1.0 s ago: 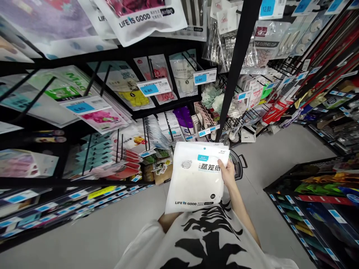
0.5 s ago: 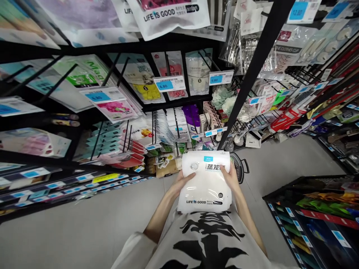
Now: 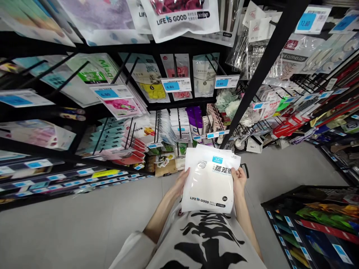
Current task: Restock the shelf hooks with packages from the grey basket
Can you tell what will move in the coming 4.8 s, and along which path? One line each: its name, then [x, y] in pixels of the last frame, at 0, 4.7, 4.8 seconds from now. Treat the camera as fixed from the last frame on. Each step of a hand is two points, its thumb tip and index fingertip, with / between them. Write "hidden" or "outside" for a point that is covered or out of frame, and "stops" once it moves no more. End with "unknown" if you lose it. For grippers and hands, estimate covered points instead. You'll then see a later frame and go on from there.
stack of white steamer paper packs: [209, 180] [11, 192] outside
left hand: [190, 168]/[194, 168] outside outside
right hand: [232, 169]/[232, 168] outside outside/[3, 131]

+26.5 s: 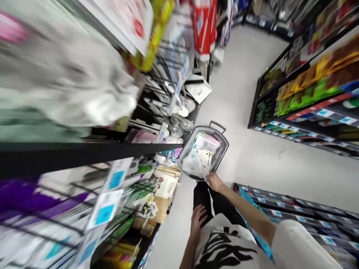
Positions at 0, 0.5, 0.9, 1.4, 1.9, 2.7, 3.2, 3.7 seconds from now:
stack of white steamer paper packs: [202, 166] [206, 213] [208, 265] outside outside outside outside outside
white steamer paper pack: hidden hidden hidden hidden hidden hidden [255, 225] outside
right hand: [209, 180]/[207, 181] [211, 232]/[205, 233] [242, 223]/[239, 194] [262, 255]/[248, 226] [260, 232]/[252, 209] [252, 245]/[244, 221] [289, 223]/[284, 204] [331, 259]/[350, 258]

